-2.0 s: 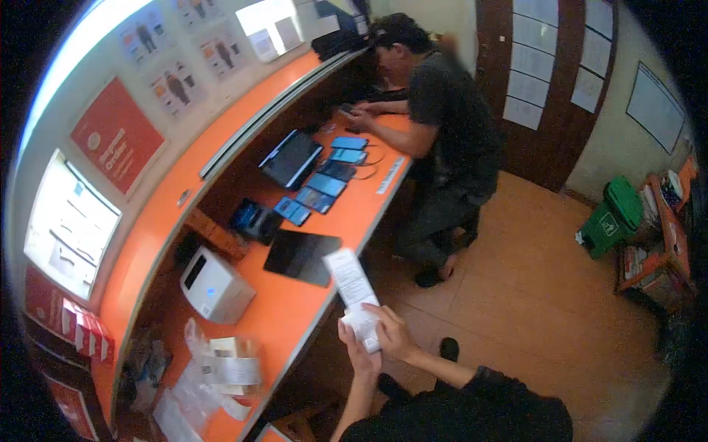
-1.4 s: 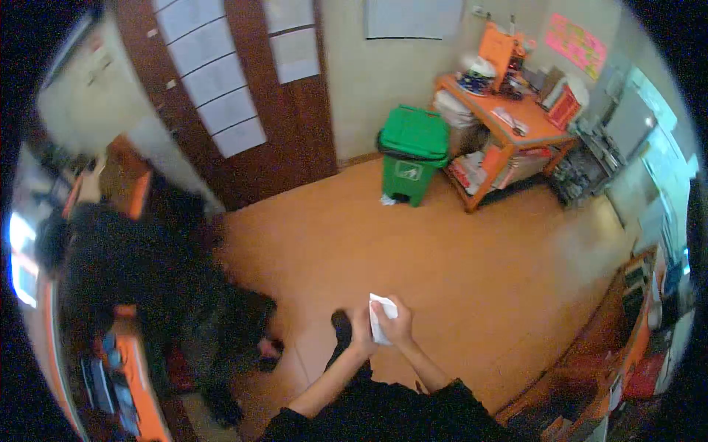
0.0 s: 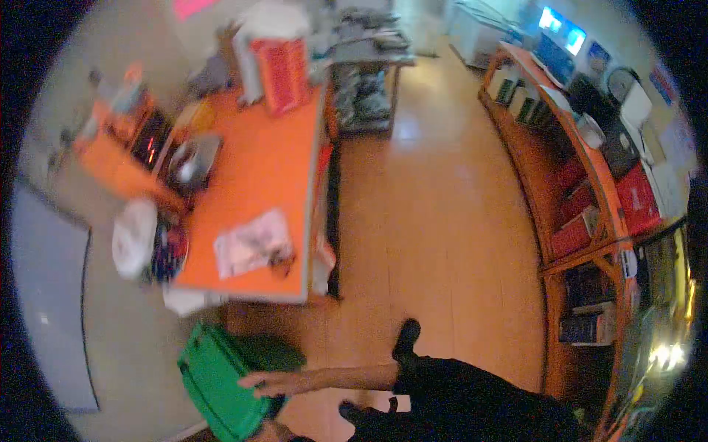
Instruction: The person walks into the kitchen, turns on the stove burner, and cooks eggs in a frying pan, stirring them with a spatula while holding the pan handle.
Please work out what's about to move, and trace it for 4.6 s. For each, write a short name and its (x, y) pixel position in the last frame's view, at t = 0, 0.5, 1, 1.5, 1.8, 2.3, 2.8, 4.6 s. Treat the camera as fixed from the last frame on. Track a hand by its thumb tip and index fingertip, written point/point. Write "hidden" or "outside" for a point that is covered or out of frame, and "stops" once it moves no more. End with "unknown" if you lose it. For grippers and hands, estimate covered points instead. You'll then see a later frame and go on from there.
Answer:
left hand: (284, 350)/(269, 348) (420, 160)/(414, 161) (459, 61)/(456, 61) (447, 39)/(444, 41) (447, 12)/(447, 13) (427, 4)/(427, 6) (422, 4)/(423, 6) outside
right hand: (258, 395)/(243, 385) (459, 70)/(450, 71) (524, 108)/(521, 111) (471, 24)/(471, 26) (485, 28)/(487, 29) (460, 6)/(458, 4) (444, 2)/(444, 2) outside

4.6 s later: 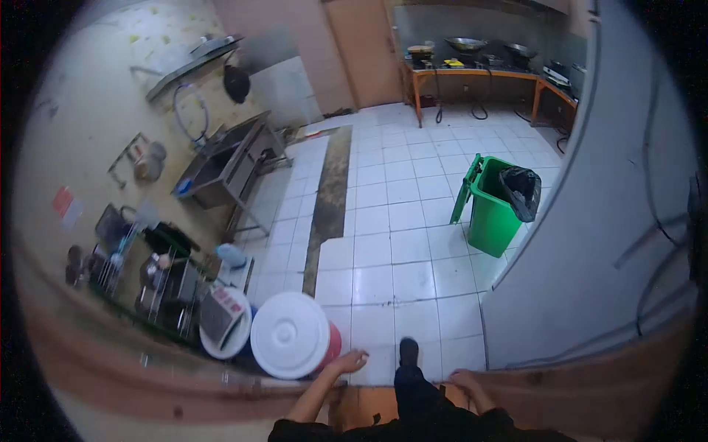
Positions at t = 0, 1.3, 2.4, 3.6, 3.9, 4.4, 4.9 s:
left hand: (366, 362)/(367, 355) (397, 105)/(397, 109) (380, 29)/(380, 30) (388, 27)/(389, 26) (385, 30)/(387, 30) (387, 63)/(386, 64) (399, 96)/(398, 99)
right hand: (449, 376)/(450, 376) (440, 119)/(441, 121) (427, 65)/(428, 66) (426, 66)/(428, 66) (430, 65)/(427, 68) (432, 68)/(429, 71) (434, 71)/(431, 72)

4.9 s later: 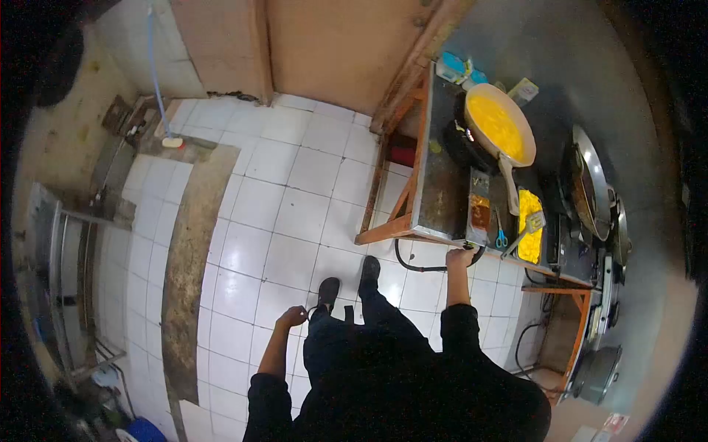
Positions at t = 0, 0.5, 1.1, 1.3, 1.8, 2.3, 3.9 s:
gray slotted spatula: (524, 233) (524, 233) (524, 233) (524, 233) (524, 233) (524, 233) (566, 205)
left hand: (307, 315)/(305, 314) (319, 290)/(318, 290) (309, 332)/(307, 332) (315, 316)/(315, 316) (316, 324)/(318, 324) (315, 327)/(317, 327) (363, 267)/(363, 268)
right hand: (472, 247)/(460, 247) (482, 251)/(468, 250) (477, 251)/(466, 249) (469, 246)/(467, 248) (479, 251)/(463, 250) (479, 250)/(463, 249) (566, 237)/(560, 234)

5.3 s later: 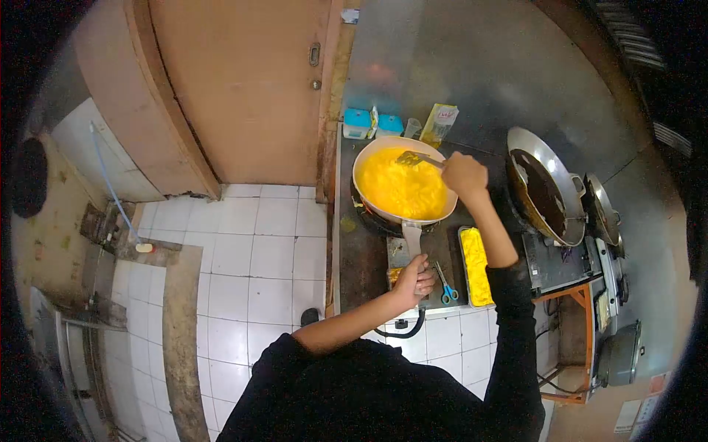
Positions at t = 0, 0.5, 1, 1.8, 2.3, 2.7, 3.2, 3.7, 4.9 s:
gray slotted spatula: (425, 160) (418, 209) (393, 171) (404, 203) (393, 174) (433, 168) (442, 177) (423, 158) (449, 171)
left hand: (425, 255)/(426, 265) (426, 255)/(424, 264) (424, 252)/(423, 266) (414, 248)/(424, 266) stops
right hand: (449, 167)/(455, 167) (444, 209)/(451, 204) (405, 185)/(411, 182) (440, 214)/(438, 216) (405, 194)/(405, 195) (455, 184)/(458, 189) (453, 193)/(457, 193) (445, 176)/(444, 172) (483, 163)/(475, 160)

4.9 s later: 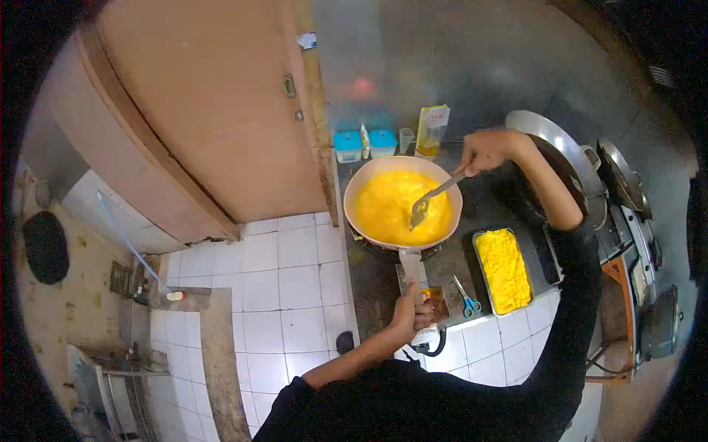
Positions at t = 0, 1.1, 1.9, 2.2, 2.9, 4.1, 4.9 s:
gray slotted spatula: (436, 193) (406, 185) (430, 250) (440, 228) (414, 178) (430, 184) (443, 177)
beige frying pan with eggs: (403, 203) (393, 212) (401, 210) (399, 210) (394, 211) (410, 204) (417, 203)
right hand: (473, 174)/(465, 172) (423, 199)/(428, 192) (462, 252)/(468, 247) (463, 229)/(470, 225) (449, 181)/(460, 176) (460, 197)/(450, 182) (475, 160)/(477, 157)

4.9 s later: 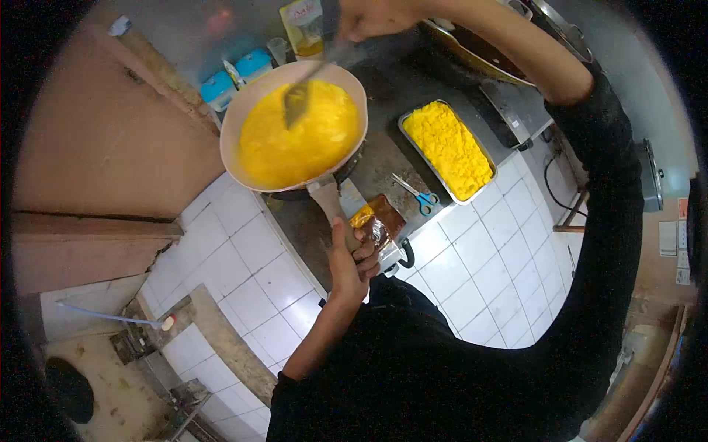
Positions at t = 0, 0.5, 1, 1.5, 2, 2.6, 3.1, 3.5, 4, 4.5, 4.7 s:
gray slotted spatula: (308, 81) (325, 143) (274, 161) (290, 97) (301, 81) (246, 117) (246, 120) (249, 123) (298, 87) (317, 149) (286, 156)
right hand: (346, 37)/(351, 32) (364, 115)/(375, 107) (321, 164)/(337, 173) (331, 114)/(330, 109) (342, 96)/(344, 94) (261, 80)/(273, 76) (261, 83)/(257, 91) (265, 82)/(260, 86) (321, 56)/(319, 56) (373, 125)/(381, 137) (339, 151)/(342, 159)

